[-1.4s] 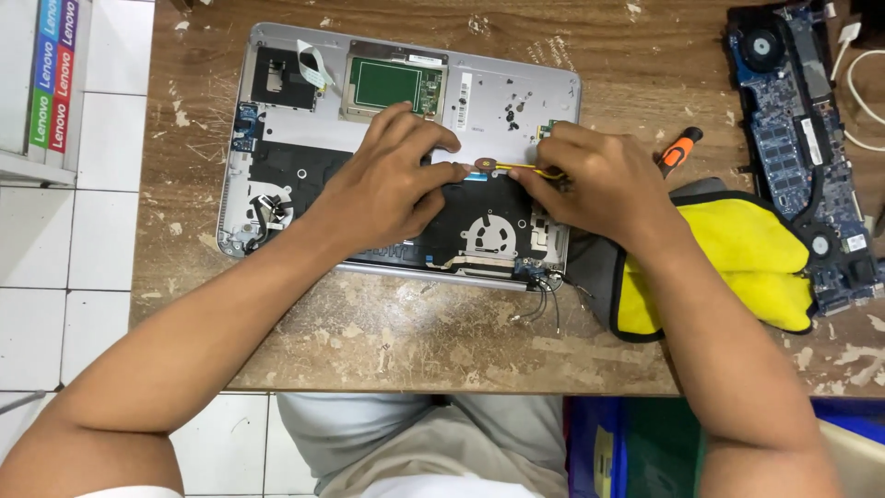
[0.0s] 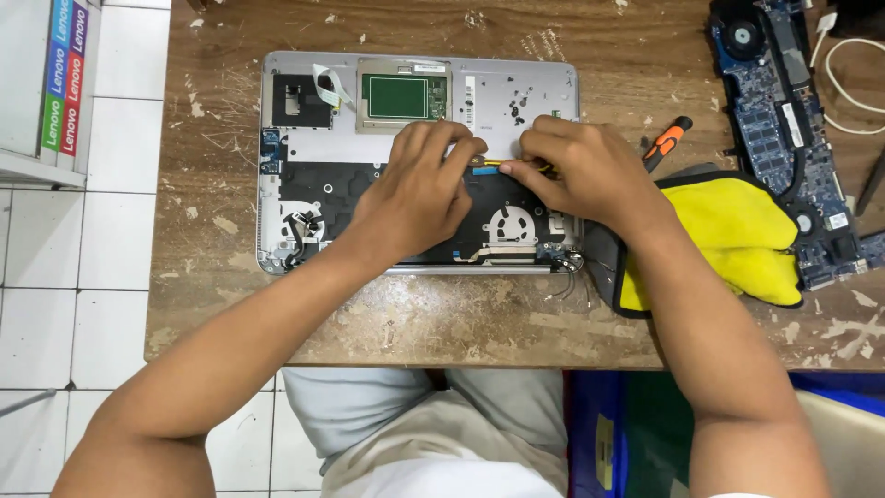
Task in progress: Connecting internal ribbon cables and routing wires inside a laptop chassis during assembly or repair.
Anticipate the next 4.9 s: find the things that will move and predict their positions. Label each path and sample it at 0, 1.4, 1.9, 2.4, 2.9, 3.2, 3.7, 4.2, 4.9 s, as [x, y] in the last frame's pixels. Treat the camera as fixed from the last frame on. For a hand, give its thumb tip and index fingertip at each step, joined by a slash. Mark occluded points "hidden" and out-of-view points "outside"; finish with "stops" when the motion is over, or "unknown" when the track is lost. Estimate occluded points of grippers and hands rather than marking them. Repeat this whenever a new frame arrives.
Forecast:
yellow-handled pry tool: [514, 163] [525, 175] [526, 166] [535, 174] [525, 172] [545, 170] [557, 174] [549, 186] [533, 180]
blue-tipped ribbon cable: [484, 170] [494, 170] [492, 165] [492, 171] [492, 166] [490, 171] [494, 171] [507, 169] [507, 174]
left hand: [450, 184]/[478, 149] [458, 183]/[482, 167] [459, 185]/[482, 164] [457, 183]/[481, 166] [458, 182]/[480, 167] [459, 183]/[479, 167] [464, 180]/[481, 167] [486, 192]/[502, 166] [488, 191]/[506, 166]
right hand: [503, 165]/[534, 167] [520, 174]/[549, 170] [522, 165]/[562, 165] [530, 177]/[555, 170] [515, 174]/[550, 172] [535, 172]/[573, 169] [548, 177]/[603, 172] [539, 191]/[581, 186] [524, 185]/[568, 179]

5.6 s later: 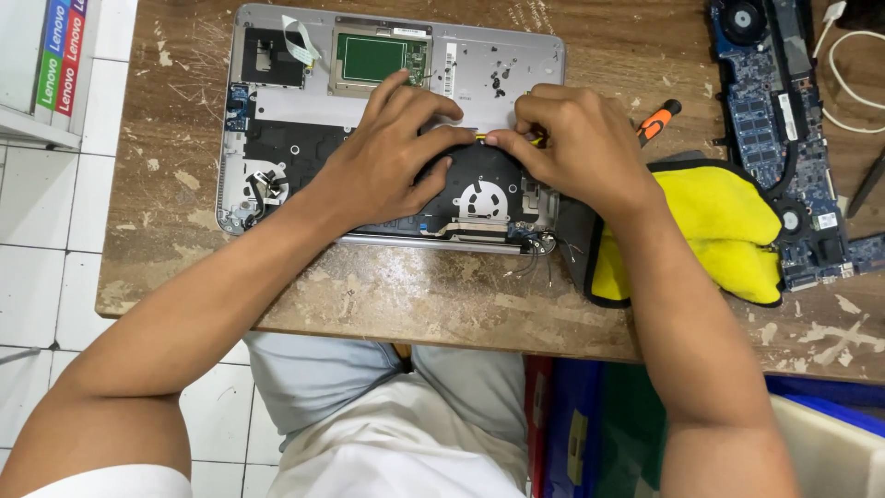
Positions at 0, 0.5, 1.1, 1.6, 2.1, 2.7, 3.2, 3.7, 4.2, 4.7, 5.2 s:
yellow-handled pry tool: [503, 137] [496, 122] [510, 122] [497, 123] [481, 128] [478, 139] [498, 125] [511, 126] [518, 127] [493, 126] [512, 124]
blue-tipped ribbon cable: hidden hidden [467, 131] [464, 129] [463, 131] [463, 134] [469, 130] [466, 135] [472, 122] [459, 114] [461, 117]
left hand: [452, 159]/[469, 134] [440, 142]/[451, 122] [445, 148]/[453, 123] [446, 149]/[452, 135] [445, 147]/[455, 135] [455, 159]/[457, 151] [447, 144]/[452, 129] [453, 145]/[453, 128] [462, 122]/[463, 104] [446, 117]/[450, 101] [444, 117]/[452, 105]
right hand: [492, 138]/[536, 141] [489, 122]/[529, 125] [499, 120]/[547, 128] [487, 122]/[528, 131] [472, 130]/[509, 133] [467, 142]/[506, 141] [484, 121]/[530, 131] [509, 126]/[545, 130] [517, 131]/[549, 125] [487, 127]/[519, 124] [511, 126]/[542, 116]

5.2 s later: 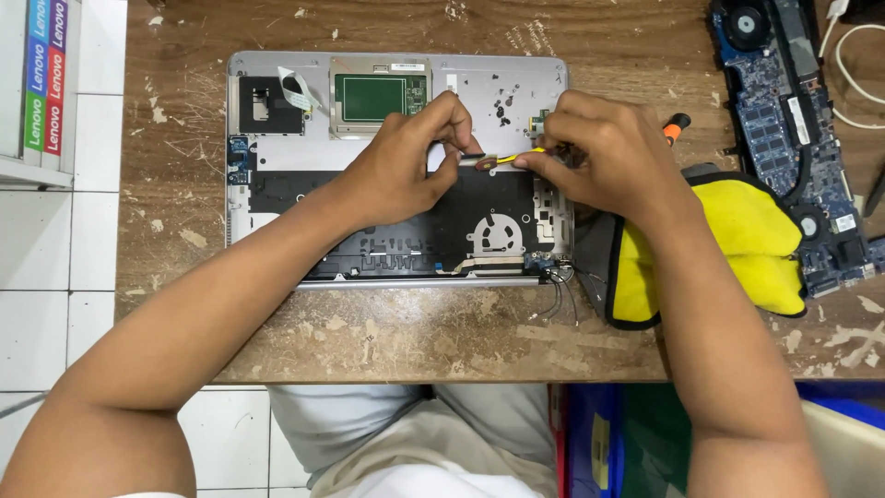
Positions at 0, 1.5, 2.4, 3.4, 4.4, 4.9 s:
yellow-handled pry tool: [523, 155] [502, 147] [493, 154] [505, 160] [519, 152] [502, 151]
left hand: [455, 158]/[464, 147] [439, 170]/[457, 146] [437, 174]/[459, 148] [461, 150]/[456, 145] [457, 152]/[461, 146] [444, 153]/[461, 146]
right hand: [522, 157]/[553, 146] [495, 150]/[531, 146] [482, 158]/[517, 152] [497, 165]/[529, 156] [514, 152]/[552, 150] [487, 157]/[529, 150]

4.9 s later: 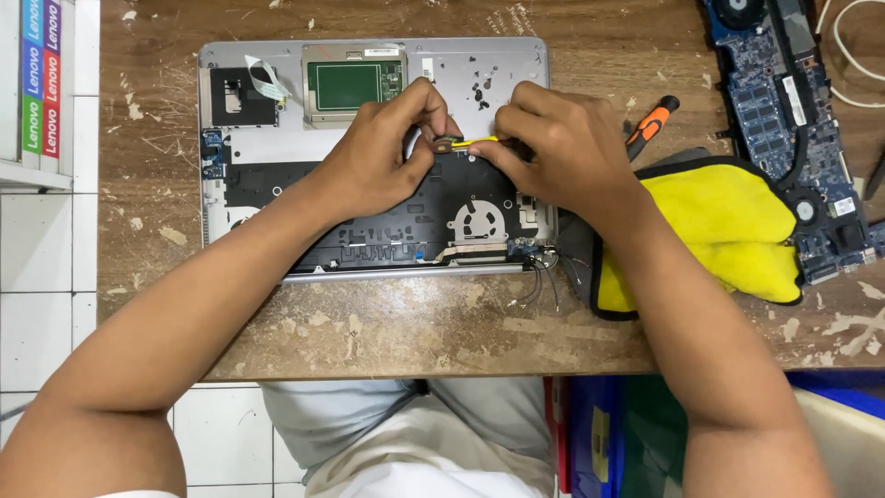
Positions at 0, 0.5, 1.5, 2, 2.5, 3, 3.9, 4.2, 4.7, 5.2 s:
yellow-handled pry tool: [484, 140] [486, 137] [498, 143] [498, 144] [495, 140] [497, 139] [490, 138] [502, 140] [492, 144] [501, 147]
right hand: [469, 146]/[511, 138] [473, 143]/[514, 136] [492, 144]/[535, 143] [492, 145]/[531, 145] [489, 139]/[534, 141] [488, 140]/[530, 140] [489, 140]/[518, 144] [497, 143]/[534, 145] [488, 146]/[527, 152] [496, 149]/[531, 150]

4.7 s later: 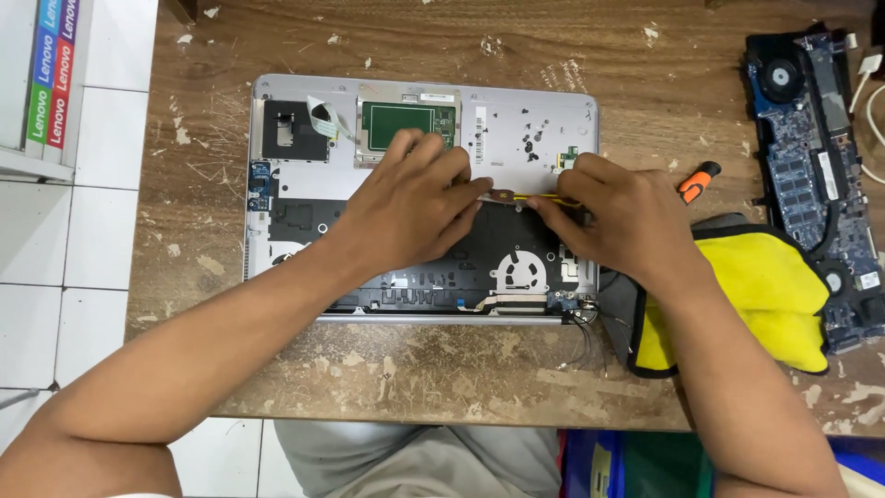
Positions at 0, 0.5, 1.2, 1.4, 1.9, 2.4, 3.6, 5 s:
yellow-handled pry tool: [539, 198] [547, 202] [541, 200] [539, 205] [550, 205] [561, 216] [573, 211] [595, 212]
blue-tipped ribbon cable: [491, 196] [496, 198] [498, 194] [498, 192] [497, 194] [496, 198] [501, 214] [501, 210]
left hand: [479, 202]/[478, 192] [479, 203]/[479, 198] [480, 205]/[481, 194] [481, 206]/[481, 195] [474, 204]/[485, 194] [458, 206]/[492, 196] [501, 282]/[520, 234] [505, 287]/[520, 236]
right hand: [535, 199]/[574, 210] [543, 203]/[578, 208] [537, 198]/[571, 207] [533, 205]/[565, 210] [545, 205]/[581, 207] [560, 220]/[595, 220] [563, 216]/[618, 213] [587, 218]/[633, 215]

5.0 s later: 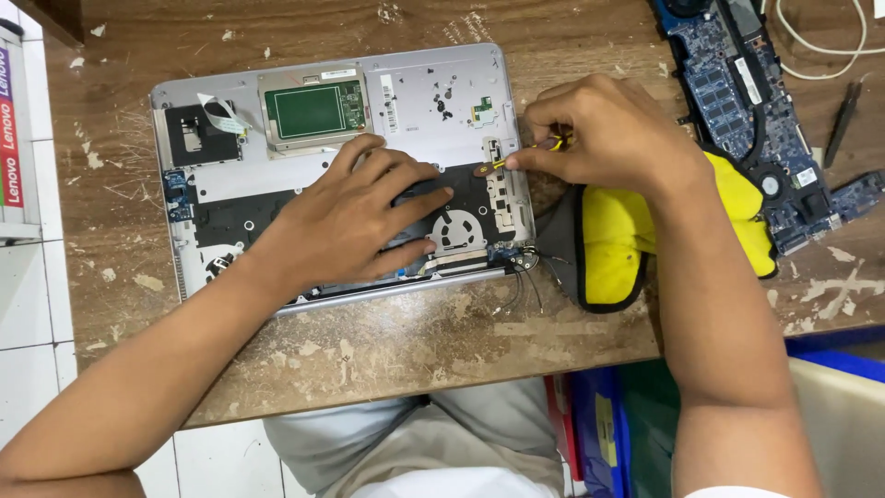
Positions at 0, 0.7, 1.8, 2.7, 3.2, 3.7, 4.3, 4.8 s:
yellow-handled pry tool: [521, 156] [531, 148] [499, 154] [476, 140] [460, 184] [406, 219] [402, 229] [407, 220]
open silver laptop chassis: [343, 183] [343, 183] [343, 183] [344, 152] [334, 141] stops
blue-tipped ribbon cable: [425, 170] [425, 169] [422, 171] [413, 124] stops
left hand: [439, 245]/[447, 192] [435, 296]/[470, 217] [434, 295]/[458, 221] [465, 249]/[476, 195] [344, 268]/[314, 211] [313, 277]/[283, 245] [296, 261]/[277, 250] [253, 251]/[257, 234]
right hand: [515, 164]/[558, 152] [522, 156]/[572, 149] [489, 162]/[542, 155] [472, 138]/[508, 138] [452, 186]/[488, 179] [417, 214]/[420, 211] [413, 225]/[414, 223] [415, 214]/[416, 216]

